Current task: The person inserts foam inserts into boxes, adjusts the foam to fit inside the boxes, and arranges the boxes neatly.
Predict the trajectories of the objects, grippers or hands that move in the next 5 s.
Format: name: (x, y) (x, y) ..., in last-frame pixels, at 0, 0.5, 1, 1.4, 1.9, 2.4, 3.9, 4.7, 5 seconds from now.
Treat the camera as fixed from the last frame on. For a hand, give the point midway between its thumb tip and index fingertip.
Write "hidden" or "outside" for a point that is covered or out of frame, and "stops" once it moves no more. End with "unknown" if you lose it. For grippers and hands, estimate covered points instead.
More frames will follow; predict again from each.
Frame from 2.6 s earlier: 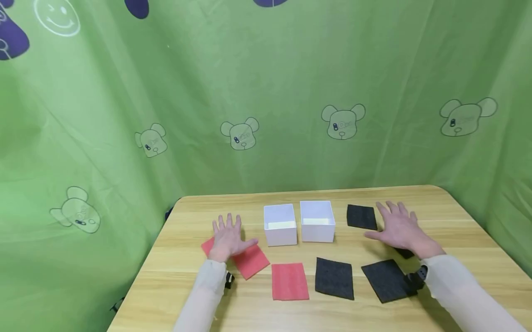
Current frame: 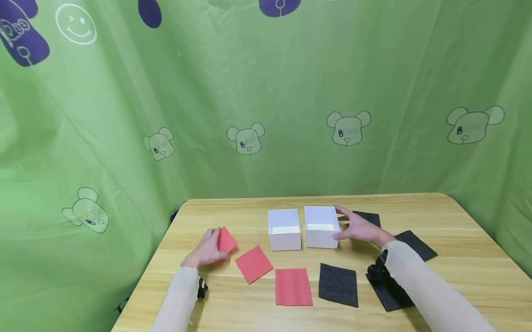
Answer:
red foam square: (224, 242) (235, 228) (262, 217) (280, 211) (305, 212) (317, 213) (328, 219) stops
left hand: (238, 239) (248, 226) (274, 214) (294, 209) (316, 210) (329, 210) (339, 218) stops

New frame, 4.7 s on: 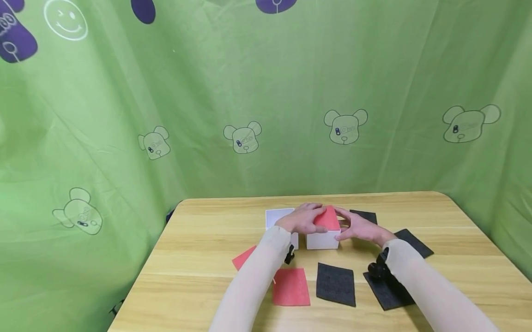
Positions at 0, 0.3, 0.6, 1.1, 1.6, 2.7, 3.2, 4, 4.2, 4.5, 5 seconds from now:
left hand: (340, 217) (339, 217) (339, 217) (342, 215) (343, 216) (345, 217) (343, 217) (333, 218) (331, 218) stops

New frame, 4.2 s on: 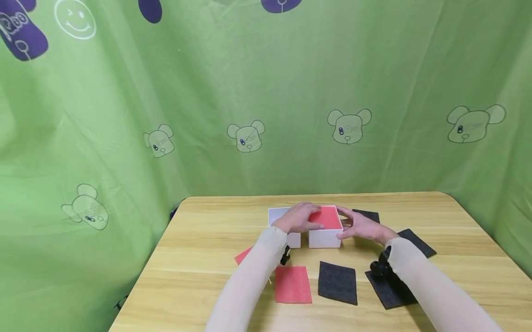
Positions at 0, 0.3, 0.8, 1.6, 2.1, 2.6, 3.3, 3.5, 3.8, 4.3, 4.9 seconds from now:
red foam square: (242, 256) (242, 256) (242, 256) (242, 256) (242, 256) (242, 256) (242, 256) (242, 256) (242, 256) (242, 256) (259, 260)
left hand: (334, 217) (331, 216) (331, 218) (327, 218) (327, 219) (327, 220) (297, 207) (281, 213) (269, 226) (269, 252) (270, 257)

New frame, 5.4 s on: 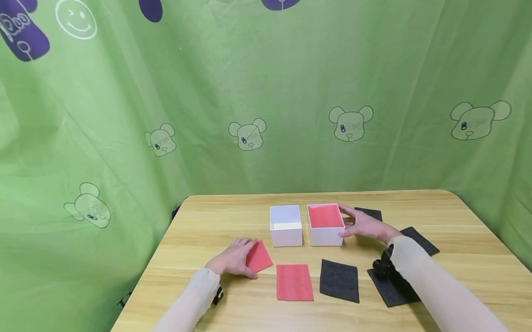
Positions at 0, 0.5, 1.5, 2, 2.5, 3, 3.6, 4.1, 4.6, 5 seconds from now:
red foam square: (258, 258) (252, 251) (258, 219) (280, 207) (298, 207) (317, 212) (326, 213) stops
left hand: (272, 256) (265, 245) (268, 215) (288, 208) (311, 207) (327, 210) (337, 213) (339, 214) (343, 217) (344, 216)

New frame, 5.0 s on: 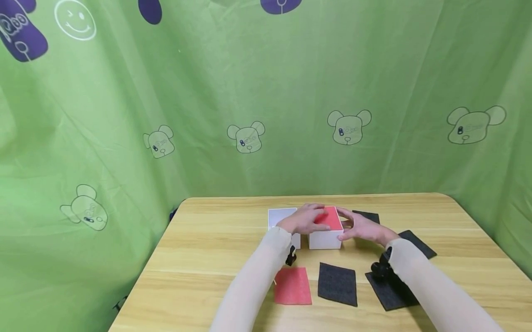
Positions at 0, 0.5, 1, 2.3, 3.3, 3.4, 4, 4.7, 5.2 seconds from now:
left hand: (342, 219) (343, 219) (345, 219) (346, 219) (334, 219) (332, 219) (329, 219) (326, 223) (325, 221)

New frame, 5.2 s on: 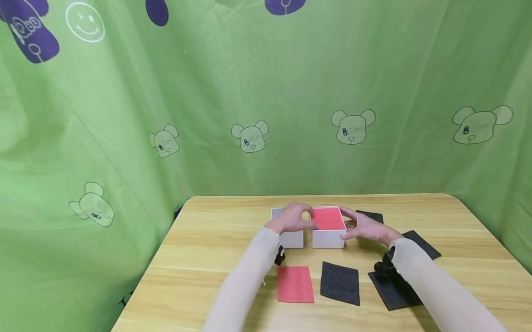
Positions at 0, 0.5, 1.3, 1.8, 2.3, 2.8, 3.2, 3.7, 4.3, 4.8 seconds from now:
red foam square: (295, 284) (295, 284) (295, 284) (296, 283) (296, 282) (297, 281) (299, 271) (307, 248) (317, 228) (327, 216)
left hand: (328, 221) (308, 224) (306, 274) (307, 281) (310, 283) (309, 279) (312, 269) (320, 247) (328, 227) (338, 216)

